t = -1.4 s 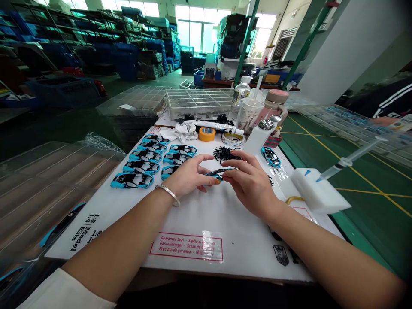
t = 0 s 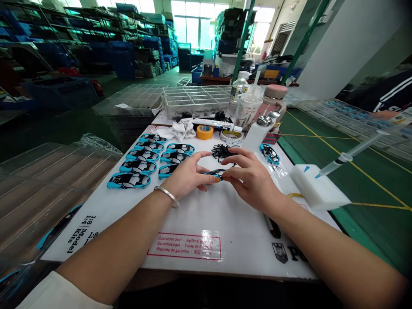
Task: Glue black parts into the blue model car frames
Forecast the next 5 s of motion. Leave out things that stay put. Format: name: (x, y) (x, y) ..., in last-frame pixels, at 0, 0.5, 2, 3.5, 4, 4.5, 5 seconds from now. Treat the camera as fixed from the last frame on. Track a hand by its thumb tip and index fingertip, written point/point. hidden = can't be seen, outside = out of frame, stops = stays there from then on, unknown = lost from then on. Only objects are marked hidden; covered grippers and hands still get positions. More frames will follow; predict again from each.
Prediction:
blue model car frame: (216, 174) (219, 171) (227, 169) (225, 163) (225, 164) (227, 165) (225, 162)
left hand: (222, 180)/(212, 153) (222, 175)/(213, 151) (224, 175)/(217, 151) (228, 172)/(214, 146) (228, 172)/(213, 147) (230, 176)/(213, 147) (227, 168)/(211, 145)
right hand: (229, 174)/(224, 180) (229, 175)/(224, 177) (232, 172)/(226, 174) (237, 162)/(229, 152) (233, 164)/(228, 152) (229, 171)/(229, 157) (237, 165)/(243, 142)

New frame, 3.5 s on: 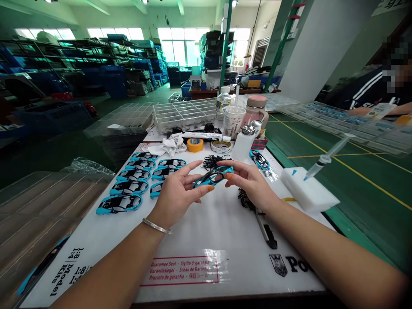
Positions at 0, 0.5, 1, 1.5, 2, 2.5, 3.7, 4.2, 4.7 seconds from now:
small black plastic part: hidden hidden hidden hidden hidden hidden hidden (237, 167) (228, 167)
left hand: (216, 186)/(202, 160) (215, 187)/(201, 161) (217, 191)/(201, 161) (214, 183)/(198, 159) (215, 185)/(206, 165) (207, 184)/(207, 169) unknown
right hand: (224, 175)/(216, 164) (220, 178)/(215, 165) (216, 185)/(217, 169) (223, 178)/(227, 155) (220, 186)/(217, 186) (218, 191)/(217, 167) (234, 174)/(229, 174) (241, 166)/(243, 166) (233, 169)/(231, 165)

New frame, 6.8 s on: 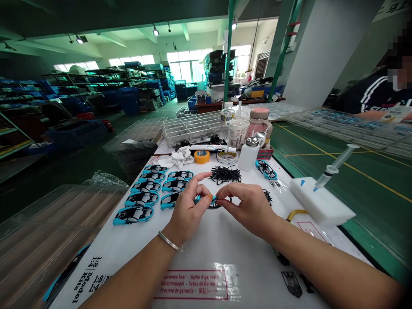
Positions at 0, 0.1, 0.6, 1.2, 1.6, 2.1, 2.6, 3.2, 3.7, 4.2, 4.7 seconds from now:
blue model car frame: (210, 203) (209, 203) (213, 211) (219, 212) (217, 212) (218, 208) (214, 203) (225, 195) (223, 186) (220, 192) (222, 190)
left hand: (210, 193)/(211, 174) (210, 193)/(211, 174) (216, 205)/(223, 182) (214, 205)/(221, 180) (215, 205)/(221, 181) (211, 198)/(215, 176) (205, 192)/(208, 171) (220, 206)/(216, 186) (217, 194)/(212, 188) (217, 195)/(216, 191) (218, 196)/(217, 191)
right hand: (219, 200)/(221, 202) (219, 200)/(219, 201) (218, 213)/(223, 209) (224, 206)/(224, 202) (221, 207)/(223, 207) (223, 197)/(222, 200) (227, 210)/(226, 205) (233, 181)/(229, 179) (244, 172)/(242, 165) (231, 190)/(226, 192) (231, 192)/(227, 194)

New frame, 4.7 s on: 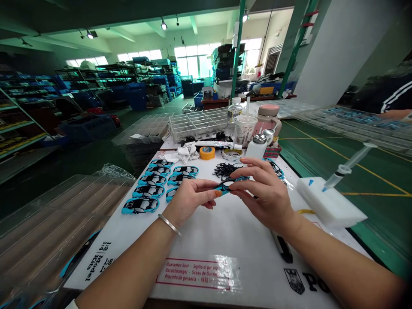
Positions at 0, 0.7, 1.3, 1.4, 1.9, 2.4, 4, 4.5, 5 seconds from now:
blue model car frame: (227, 185) (229, 187) (228, 184) (228, 184) (227, 182) (223, 176) (88, 196) (34, 261) hidden
left hand: (224, 191)/(222, 186) (224, 193)/(223, 187) (223, 190)/(222, 184) (223, 191)/(221, 184) (224, 191)/(220, 182) (220, 188)/(212, 174) (92, 204)/(86, 198) (46, 259)/(39, 256) (94, 233)/(96, 217)
right hand: (236, 188)/(233, 188) (233, 191)/(230, 192) (234, 188)/(231, 185) (236, 187)/(231, 187) (237, 185)/(237, 168) (234, 177)/(239, 187) unknown

